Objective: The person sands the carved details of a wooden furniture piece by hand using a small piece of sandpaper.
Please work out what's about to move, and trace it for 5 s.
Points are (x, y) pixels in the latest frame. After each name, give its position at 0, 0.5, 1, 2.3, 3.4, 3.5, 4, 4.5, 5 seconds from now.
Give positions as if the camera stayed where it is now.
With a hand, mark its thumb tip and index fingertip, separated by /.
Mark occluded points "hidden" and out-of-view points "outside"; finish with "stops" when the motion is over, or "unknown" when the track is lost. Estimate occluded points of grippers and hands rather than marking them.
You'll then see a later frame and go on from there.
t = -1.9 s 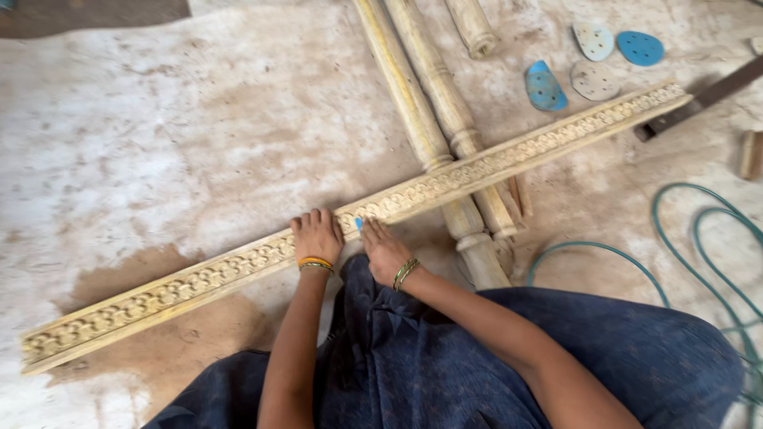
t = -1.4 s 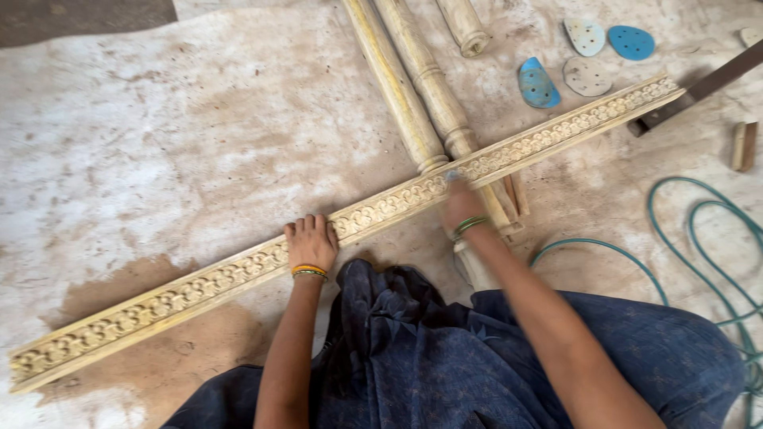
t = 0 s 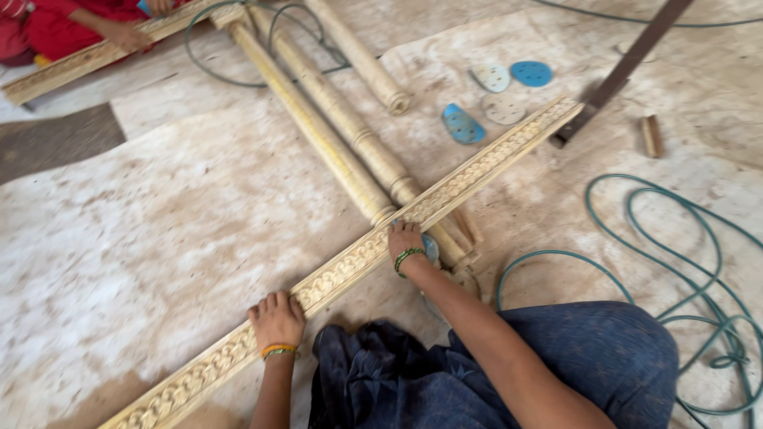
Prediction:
long carved wooden strip: (337, 274) (337, 271) (331, 278) (319, 284) (325, 284) (328, 281) (322, 279) (322, 287) (321, 297)
folded blue sandpaper: (428, 247) (431, 247) (430, 251) (427, 252) (428, 253) (427, 255) (413, 256) (368, 273) (357, 266)
left hand: (294, 298)/(286, 298) (296, 294)/(287, 293) (292, 296)/(284, 295) (289, 298)/(280, 297) (289, 301)/(282, 300) (290, 300)/(280, 297) outside/(413, 389) (360, 302)/(340, 273) (363, 258)/(338, 248)
right hand: (399, 241)/(398, 226) (401, 241)/(396, 228) (397, 244)/(392, 234) (396, 249)/(390, 234) (395, 250)/(388, 236) (393, 251)/(387, 236) (383, 257)/(377, 241) (362, 258)/(359, 246) (360, 248)/(349, 234)

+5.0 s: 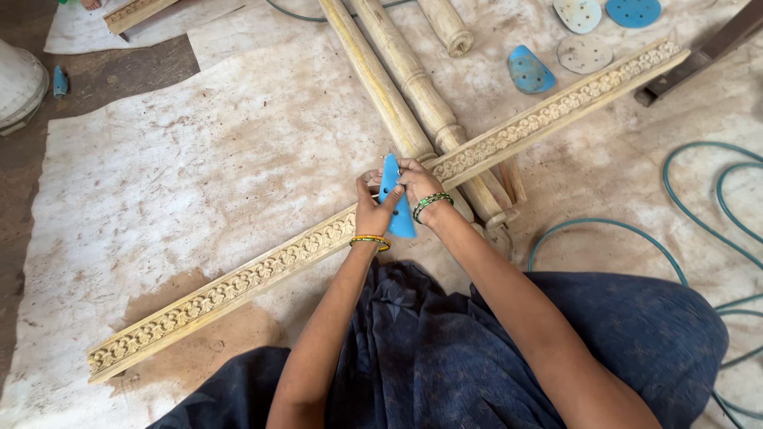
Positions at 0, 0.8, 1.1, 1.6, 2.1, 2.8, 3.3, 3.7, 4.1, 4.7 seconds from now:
long carved wooden strip: (355, 222) (388, 208) (384, 210) (376, 202) (386, 207) stops
folded blue sandpaper: (395, 198) (360, 243) (350, 250) (352, 253) (346, 237) (288, 292) (367, 268) (378, 270) (366, 270) (368, 278)
left hand: (400, 189)/(377, 177) (353, 260)/(352, 242) (338, 266)/(340, 248) (348, 272)/(351, 254) (322, 255)/(335, 231) (292, 306)/(292, 279) (364, 284)/(368, 246) (380, 290)/(388, 259) (369, 288)/(377, 258) (368, 295)/(380, 266)
right hand: (399, 179)/(391, 164) (360, 313)/(356, 308) (387, 386)/(373, 385) (361, 396)/(346, 388) (363, 400)/(349, 385) (381, 390)/(373, 364) (367, 283)/(351, 282) (370, 280)/(362, 274) (370, 282)/(362, 278) (359, 289)/(350, 286)

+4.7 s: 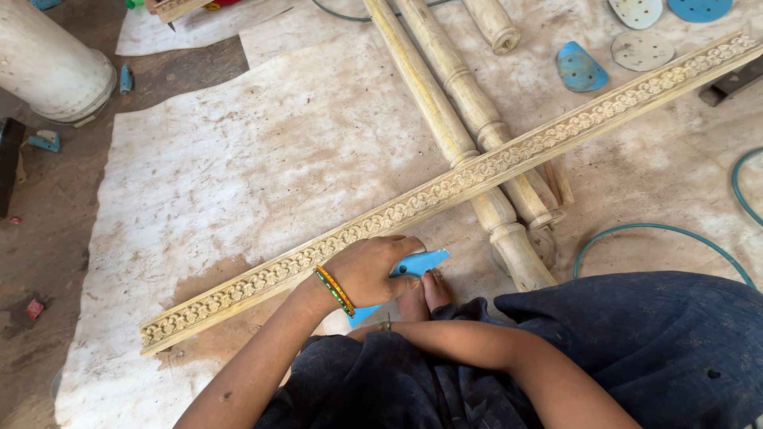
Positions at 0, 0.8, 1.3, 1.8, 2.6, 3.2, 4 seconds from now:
long carved wooden strip: (429, 197) (429, 197) (429, 197) (429, 197) (429, 197) (393, 214) (392, 186)
folded blue sandpaper: (408, 267) (391, 266) (387, 271) (349, 267) (356, 336) (332, 263) (347, 242)
left hand: (407, 284)/(420, 255) (391, 285)/(399, 259) (389, 284)/(398, 256) (358, 284)/(363, 254) (363, 359)/(371, 317) (332, 278)/(334, 254) (342, 258)/(348, 238)
right hand: (394, 282)/(386, 279) (400, 283)/(388, 283) (329, 336)/(335, 325) (416, 308)/(426, 296) (435, 337)/(440, 331) (485, 288)/(480, 280) (481, 271)/(475, 269)

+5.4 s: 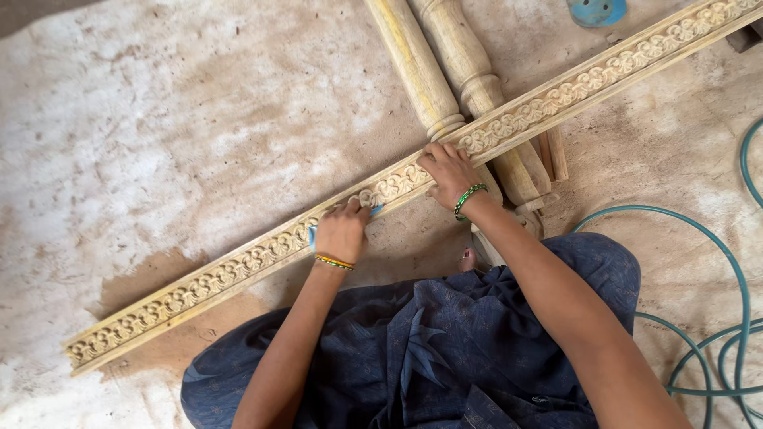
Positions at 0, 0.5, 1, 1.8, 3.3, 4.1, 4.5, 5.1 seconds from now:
folded blue sandpaper: (345, 224) (353, 227) (357, 231) (387, 224) (385, 228) (359, 234) (390, 204) (392, 206)
left hand: (359, 224)/(366, 215) (371, 234)/(375, 209) (354, 253)/(370, 218) (380, 256)/(390, 218) (401, 239)/(400, 229) (371, 244)/(380, 215) (412, 212)/(416, 195) (417, 214)/(421, 189)
right hand: (431, 193)/(421, 164) (433, 193)/(424, 163) (446, 191)/(443, 131) (443, 200)/(441, 141) (442, 200)/(433, 145) (442, 202)/(426, 150) (444, 195)/(426, 145) (447, 193)/(429, 146)

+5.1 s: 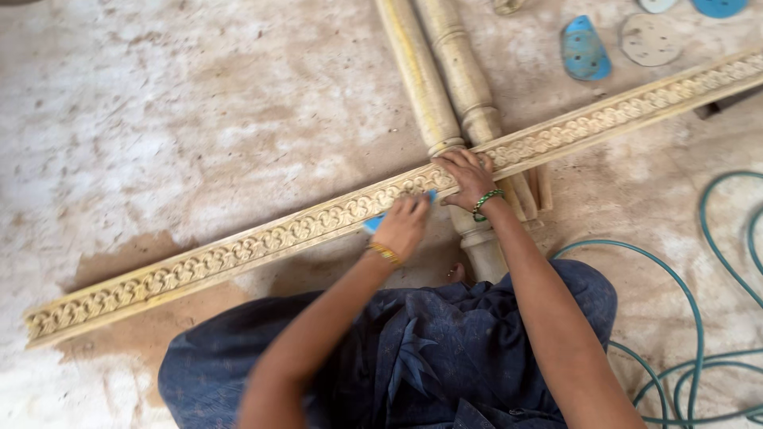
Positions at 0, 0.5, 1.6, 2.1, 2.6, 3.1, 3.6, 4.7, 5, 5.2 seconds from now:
long carved wooden strip: (391, 195) (392, 198) (375, 206) (374, 206) (383, 204) stops
folded blue sandpaper: (393, 213) (375, 236) (294, 246) (300, 242) (315, 234) (319, 243) (324, 260) (317, 250) (317, 255) (318, 258)
left hand: (417, 223)/(422, 200) (399, 246)/(401, 222) (331, 233)/(351, 209) (344, 237)/(359, 222) (366, 230)/(371, 211) (367, 230)/(365, 207) (371, 238)/(368, 221) (359, 225)/(356, 208) stops
right hand: (446, 208)/(433, 162) (442, 214)/(429, 165) (413, 236)/(398, 212) stops

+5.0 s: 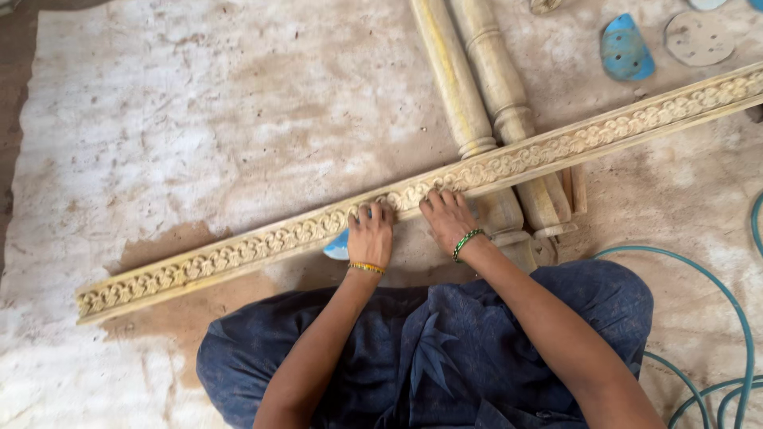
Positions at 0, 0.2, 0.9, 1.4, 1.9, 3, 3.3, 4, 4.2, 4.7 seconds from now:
folded blue sandpaper: (341, 244) (341, 247) (338, 239) (354, 248) (350, 239) (375, 228) (370, 177) (376, 241) (367, 172) (391, 234)
left hand: (384, 223)/(383, 203) (382, 221)/(382, 198) (380, 218)/(378, 198) (395, 229)/(397, 199) (392, 230)/(399, 204) (394, 198)/(381, 196) (405, 209)/(400, 208) (396, 195)/(390, 195) (391, 211)/(384, 210) (403, 205)/(389, 201)

